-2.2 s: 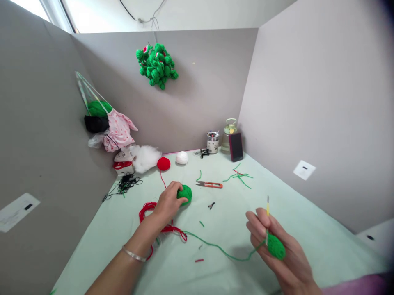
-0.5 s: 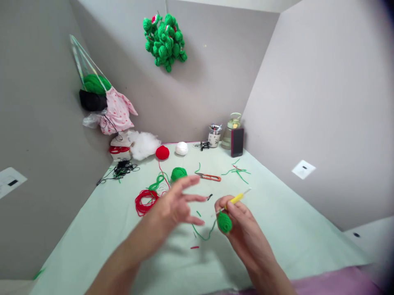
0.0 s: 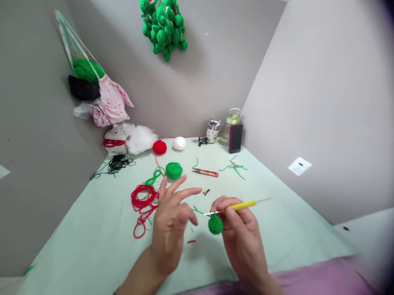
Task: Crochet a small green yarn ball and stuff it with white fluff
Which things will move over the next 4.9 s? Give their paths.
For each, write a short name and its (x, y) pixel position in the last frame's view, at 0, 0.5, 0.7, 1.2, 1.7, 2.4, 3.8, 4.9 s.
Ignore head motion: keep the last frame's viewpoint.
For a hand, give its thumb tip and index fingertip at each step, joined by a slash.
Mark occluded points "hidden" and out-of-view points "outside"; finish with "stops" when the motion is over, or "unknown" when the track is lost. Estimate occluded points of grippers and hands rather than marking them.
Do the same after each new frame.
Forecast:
yellow-handled crochet hook: (241, 206) (242, 217) (236, 215) (237, 201) (234, 257) (227, 246) (233, 203) (235, 216)
small green crocheted piece: (215, 225) (209, 222) (208, 223) (201, 221) (198, 219) (196, 217) (202, 222) (200, 224)
left hand: (184, 206)/(203, 224) (205, 216)/(202, 198) (207, 219)/(197, 193) (203, 218)/(193, 194) (203, 219)/(189, 195) (202, 213)/(193, 193) (201, 218)/(199, 205) (202, 219)/(200, 202)
right hand: (226, 207)/(218, 212) (220, 213)/(211, 214) (214, 214)/(208, 215) (221, 204)/(213, 211) (209, 230)/(198, 226) (207, 224)/(199, 219) (219, 206)/(212, 211) (215, 215)/(207, 218)

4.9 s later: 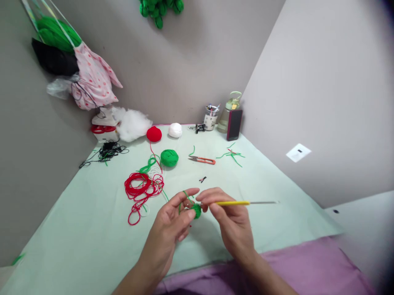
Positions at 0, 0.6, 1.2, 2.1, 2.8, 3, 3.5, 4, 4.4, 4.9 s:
yellow-handled crochet hook: (233, 203) (229, 197) (233, 203) (219, 242) (231, 192) (233, 213) (239, 199) (241, 206) (230, 199) (222, 201)
left hand: (198, 206)/(196, 190) (196, 209)/(198, 193) (194, 210)/(191, 193) (193, 204)/(194, 190) (195, 209)/(194, 194) (194, 210)/(192, 196) (194, 205)/(194, 188) (192, 203)/(194, 193) (197, 207)/(201, 197) (204, 221)/(195, 188)
right hand: (212, 202)/(203, 206) (212, 199)/(203, 203) (211, 204)/(202, 209) (206, 214)/(193, 211) (215, 198)/(205, 204) (210, 212)/(199, 212) (217, 202)/(207, 205) (213, 205)/(204, 205) (210, 202)/(202, 203) (202, 206)/(198, 209)

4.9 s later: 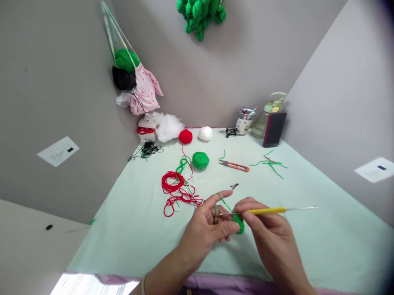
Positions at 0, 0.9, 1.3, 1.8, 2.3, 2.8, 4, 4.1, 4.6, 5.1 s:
yellow-handled crochet hook: (267, 211) (268, 198) (278, 206) (288, 241) (259, 255) (274, 204) (274, 244) (287, 218) (272, 201) (255, 264)
small green crocheted piece: (238, 224) (229, 215) (227, 215) (228, 214) (228, 212) (233, 216) (229, 216) (224, 211) (229, 215) (228, 215)
left hand: (247, 226)/(232, 193) (231, 214)/(220, 186) (228, 211)/(219, 188) (231, 209)/(225, 191) (232, 208)/(227, 192) (235, 214)/(231, 196) (230, 208)/(228, 194) (230, 208)/(227, 194) (232, 213)/(228, 196) (231, 213)/(224, 193)
right hand: (242, 212)/(237, 214) (252, 200)/(243, 206) (256, 207)/(244, 211) (250, 221)/(239, 216) (240, 224)/(231, 214) (252, 205)/(242, 208) (244, 222)/(236, 212) (251, 213)/(243, 210) (254, 202)/(244, 206) (239, 228)/(226, 221)

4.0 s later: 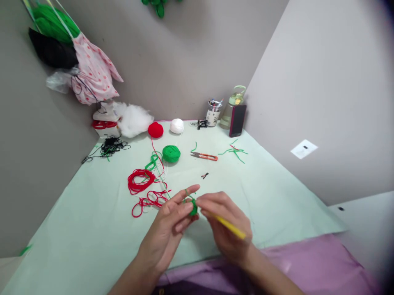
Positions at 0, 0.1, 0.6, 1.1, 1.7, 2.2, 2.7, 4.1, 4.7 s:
yellow-handled crochet hook: (230, 227) (241, 200) (230, 186) (214, 250) (215, 241) (231, 194) (232, 189) (232, 237) (230, 195)
left hand: (194, 199)/(194, 185) (193, 200)/(193, 185) (195, 204)/(194, 187) (195, 204)/(191, 185) (196, 201)/(194, 185) (196, 204)/(195, 188) (195, 207)/(193, 190) (196, 205)/(191, 182) (198, 206)/(196, 189)
right hand: (207, 210)/(197, 204) (213, 200)/(205, 199) (215, 189)/(207, 196) (202, 218)/(189, 214) (203, 214)/(192, 208) (211, 196)/(203, 197) (216, 193)/(207, 201) (205, 217)/(193, 214) (211, 199)/(204, 201)

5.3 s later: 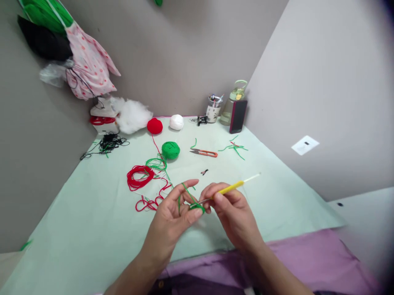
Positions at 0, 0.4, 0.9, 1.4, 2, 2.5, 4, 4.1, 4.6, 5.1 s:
yellow-handled crochet hook: (230, 189) (214, 244) (228, 224) (229, 193) (234, 191) (236, 204) (228, 200) (232, 203) (228, 197) (228, 186)
small green crocheted piece: (198, 207) (194, 204) (195, 204) (196, 203) (190, 204) (189, 203) (195, 211) (193, 204) (194, 207) (193, 208)
left hand: (203, 208)/(197, 182) (196, 200)/(187, 177) (197, 198)/(189, 177) (198, 202)/(193, 182) (192, 202)/(192, 186) (192, 203)/(188, 184) (198, 205)/(196, 182) (199, 203)/(193, 182) (197, 201)/(195, 185) (191, 202)/(192, 188)
right hand: (215, 192)/(208, 197) (198, 215)/(187, 208) (204, 206)/(197, 202) (208, 194)/(201, 196) (215, 195)/(204, 200) (212, 204)/(202, 206) (209, 200)/(201, 204) (206, 203)/(197, 202) (209, 198)/(200, 199) (214, 189)/(205, 198)

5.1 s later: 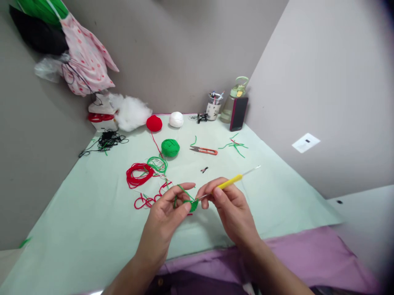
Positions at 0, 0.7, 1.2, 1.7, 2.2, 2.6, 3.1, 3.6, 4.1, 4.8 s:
yellow-handled crochet hook: (229, 183) (230, 196) (230, 193) (223, 233) (239, 188) (228, 194) (234, 185) (234, 201) (249, 202) (235, 186)
left hand: (191, 199)/(192, 186) (195, 199)/(194, 182) (194, 201)/(196, 186) (196, 198)/(199, 186) (188, 197)/(191, 184) (200, 204)/(189, 175) (193, 200)/(190, 180) (192, 201)/(191, 184) (192, 197)/(190, 178) (196, 204)/(191, 180)
right hand: (215, 187)/(205, 195) (210, 197)/(200, 200) (210, 195)/(201, 196) (202, 209)/(191, 204) (223, 190)/(215, 193) (207, 198)/(200, 198) (216, 187)/(209, 190) (209, 201)/(201, 202) (221, 200)/(211, 197) (216, 191)/(208, 197)

